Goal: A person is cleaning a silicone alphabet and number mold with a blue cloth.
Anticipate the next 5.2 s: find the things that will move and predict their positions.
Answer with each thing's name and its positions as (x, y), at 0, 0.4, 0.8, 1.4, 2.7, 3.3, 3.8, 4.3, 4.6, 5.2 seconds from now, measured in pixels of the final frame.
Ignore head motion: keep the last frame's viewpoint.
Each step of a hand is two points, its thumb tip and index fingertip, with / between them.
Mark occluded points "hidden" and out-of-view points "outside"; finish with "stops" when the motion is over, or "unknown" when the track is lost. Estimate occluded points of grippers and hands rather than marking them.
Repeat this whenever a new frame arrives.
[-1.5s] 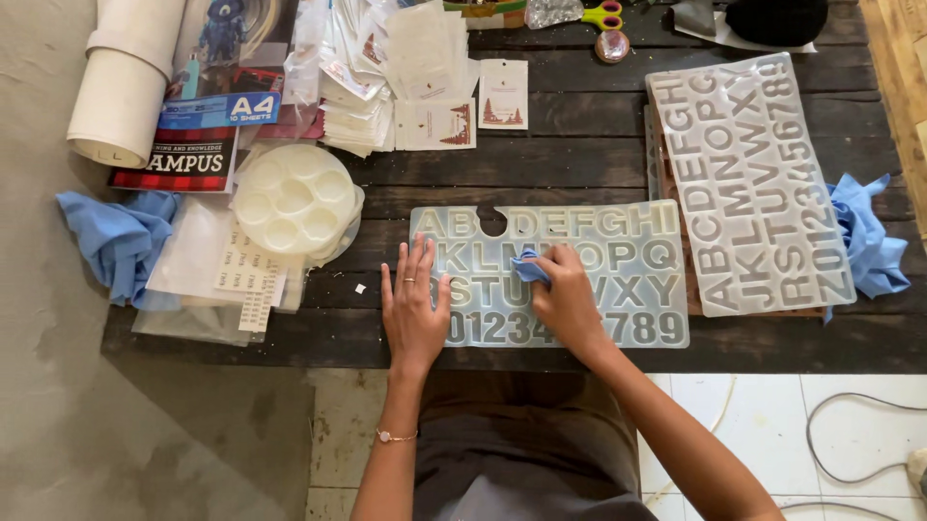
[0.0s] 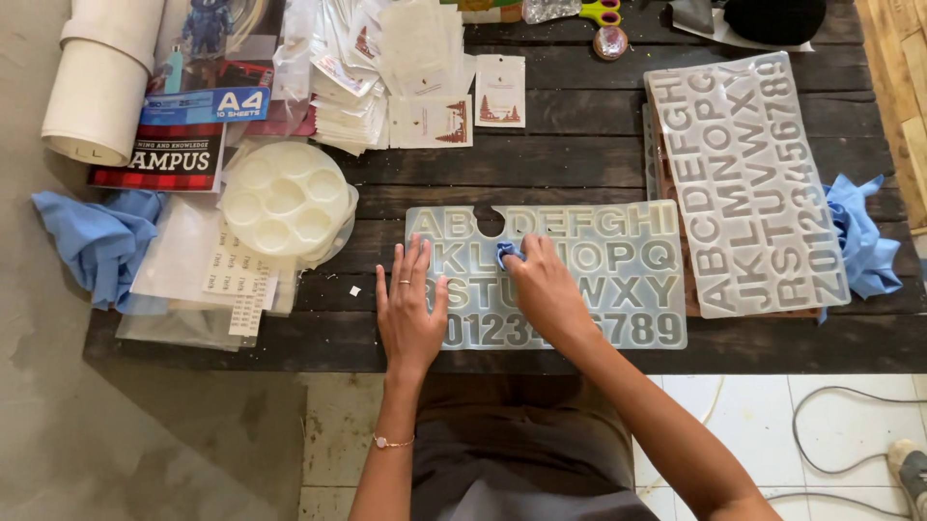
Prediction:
small blue cloth: (508, 253) (509, 261) (509, 258) (516, 255) (489, 260) (452, 249) (444, 257) (438, 259) (458, 226) (456, 239)
left hand: (445, 281)/(430, 242) (444, 282)/(429, 243) (443, 282)/(428, 243) (443, 281)/(429, 244) (441, 280)/(426, 244) (443, 279)/(427, 243) (443, 280)/(427, 241) (444, 283)/(426, 245) (416, 265)/(400, 259) (419, 242)/(436, 236)
right hand: (525, 273)/(511, 271) (529, 279)/(513, 277) (525, 265)/(507, 270) (530, 273)/(517, 270) (501, 274)/(489, 276) (461, 265)/(458, 266) (458, 275)/(456, 269) (454, 267)/(445, 268) (460, 232)/(452, 236) (460, 256)/(447, 244)

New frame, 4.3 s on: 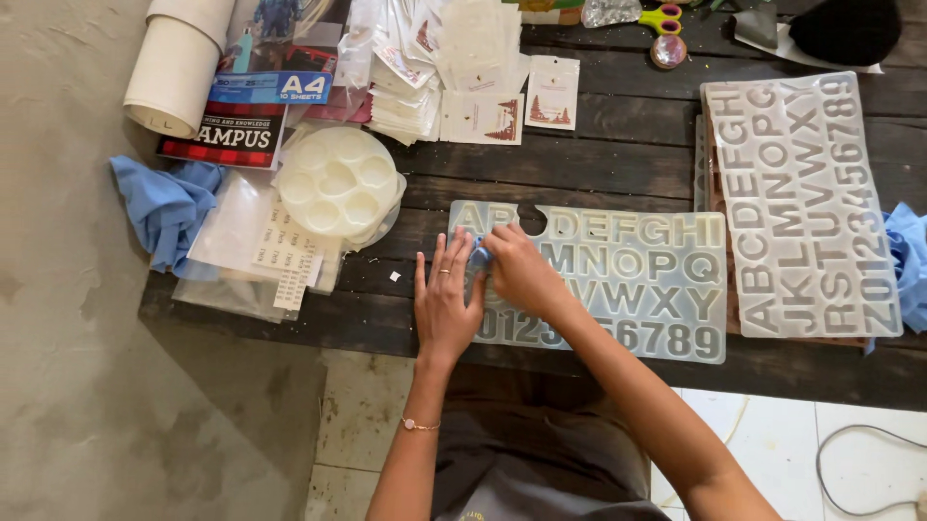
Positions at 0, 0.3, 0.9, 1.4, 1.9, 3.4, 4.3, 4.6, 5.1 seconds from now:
small blue cloth: (481, 252) (505, 221) (502, 234) (499, 253) (504, 263) (473, 244) (467, 256) (504, 228) (471, 248)
left hand: (487, 276)/(473, 236) (461, 255)/(444, 249) (466, 234)/(482, 230) (462, 230)/(473, 220) (467, 232)/(479, 221) (459, 237)/(474, 234) (456, 233)/(470, 230) (448, 236)/(461, 228) (452, 232)/(471, 225)
right hand: (496, 262)/(487, 261) (507, 228)/(498, 230) (504, 251)/(493, 238) (510, 273)/(487, 259) (524, 283)/(511, 269) (476, 257)/(469, 236) (459, 266)/(473, 256) (497, 235)/(520, 230) (488, 267)/(482, 267)

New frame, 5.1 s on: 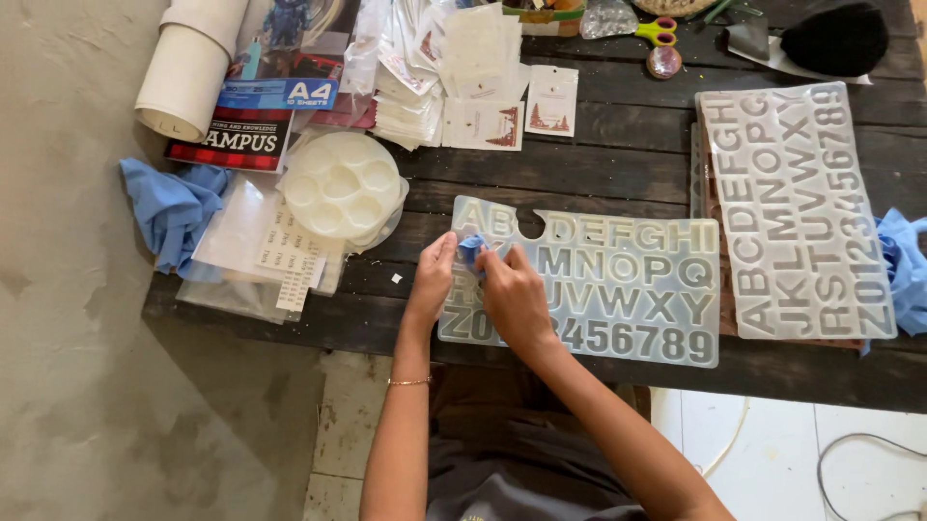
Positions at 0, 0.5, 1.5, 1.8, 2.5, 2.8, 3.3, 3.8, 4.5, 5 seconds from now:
translucent alphabet mold with torn C: (582, 282) (577, 281) (566, 276) stops
small blue cloth: (472, 250) (491, 343) (674, 292) (673, 298) (676, 308) (683, 308) (686, 299) (684, 312) (684, 298) (650, 292)
left hand: (453, 236)/(472, 229) (450, 234)/(467, 228) (632, 343)/(639, 317) (659, 363)/(666, 346) (659, 361)/(665, 344) (658, 363)/(671, 344) (666, 373)/(676, 334) (664, 362)/(676, 332) (641, 368)/(628, 398) (634, 359)/(630, 332)
right hand: (488, 269)/(483, 269) (509, 351)/(503, 342) (673, 308)/(673, 298) (669, 317)/(669, 308) (679, 332)/(682, 327) (693, 313)/(687, 314) (689, 322)/(686, 315) (696, 342)/(675, 331) (666, 301)/(673, 300) (657, 315)/(649, 309)

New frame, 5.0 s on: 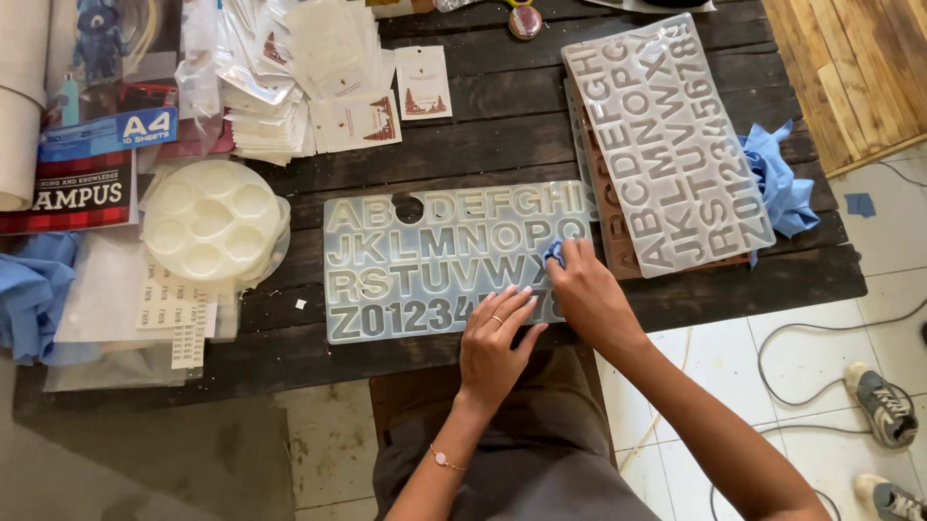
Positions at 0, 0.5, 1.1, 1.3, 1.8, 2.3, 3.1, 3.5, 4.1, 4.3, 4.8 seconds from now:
small blue cloth: (553, 253) (542, 268) (532, 285) (540, 269) (547, 249) (551, 263) (554, 265) (528, 250) (547, 241) (548, 241) (538, 257)
left hand: (546, 324)/(536, 299) (547, 323)/(533, 299) (548, 322)/(533, 303) (547, 323)/(532, 301) (547, 323)/(534, 299) (544, 322)/(531, 298) (546, 324)/(533, 300) (493, 336)/(521, 330) (542, 276)/(508, 262) (536, 287)/(504, 265) (529, 287)/(500, 269)
right hand: (564, 275)/(556, 270) (560, 285)/(555, 289) (552, 295)/(550, 302) (550, 287)/(549, 297) (551, 261)/(543, 258) (558, 283)/(552, 279) (577, 288)/(564, 268) (528, 265)/(525, 256) (545, 247)/(539, 246) (547, 246)/(540, 247) (542, 271)/(529, 267)

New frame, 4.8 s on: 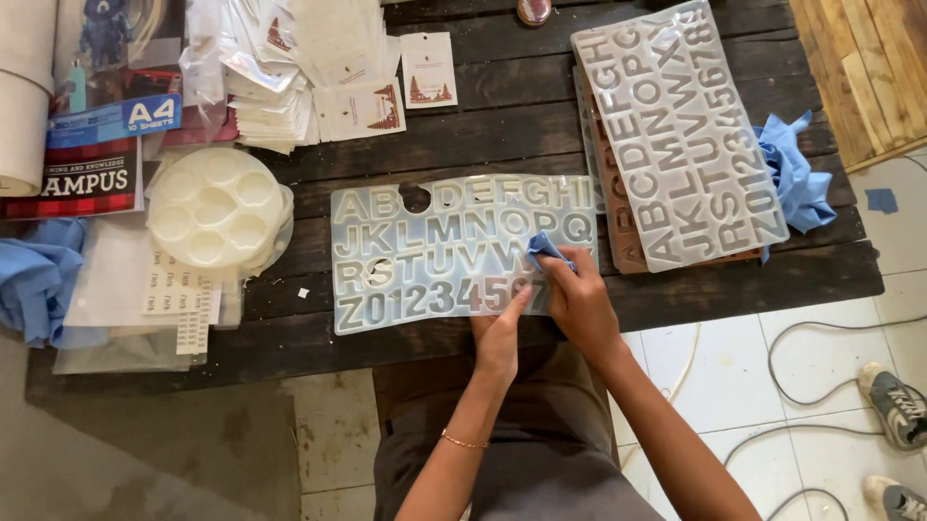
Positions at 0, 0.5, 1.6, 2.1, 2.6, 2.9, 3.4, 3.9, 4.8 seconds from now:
small blue cloth: (546, 250) (545, 247) (540, 256) (521, 246) (513, 262) (532, 255) (538, 254) (597, 234) (510, 238)
left hand: (536, 281)/(507, 262) (537, 282)/(508, 262) (536, 285)/(514, 267) (534, 288)/(516, 268) (508, 300)/(522, 280) (544, 291)/(524, 281) (542, 288)/(522, 275) (541, 292)/(520, 278) (532, 294)/(517, 272)
right hand: (550, 265)/(537, 261) (553, 255)/(544, 257) (551, 260)/(540, 261) (528, 283)/(519, 261) (524, 292)/(513, 281) (534, 270)/(521, 259) (538, 261)/(556, 231) (591, 240)/(618, 216) (525, 271)/(505, 228)

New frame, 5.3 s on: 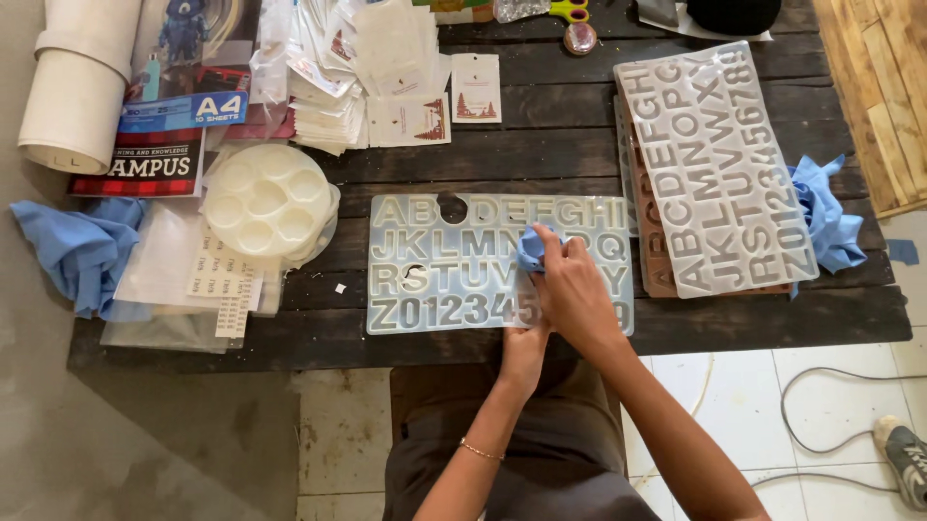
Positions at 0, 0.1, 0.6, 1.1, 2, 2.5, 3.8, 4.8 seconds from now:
small blue cloth: (533, 247) (527, 245) (526, 257) (526, 263) (614, 250) (543, 269) (501, 266) (518, 287)
left hand: (555, 309)/(541, 285) (552, 308)/(539, 286) (552, 305)/(538, 284) (554, 295)/(541, 279) (503, 306)/(505, 290) (508, 310)/(509, 292) (508, 299)/(515, 277) (489, 301)/(499, 281)
right hand: (538, 278)/(539, 224) (534, 275)/(539, 221) (541, 287)/(532, 249) (552, 298)/(534, 260) (603, 235)/(616, 251) (530, 269)/(531, 262) (526, 287)/(501, 273) (553, 305)/(526, 291)

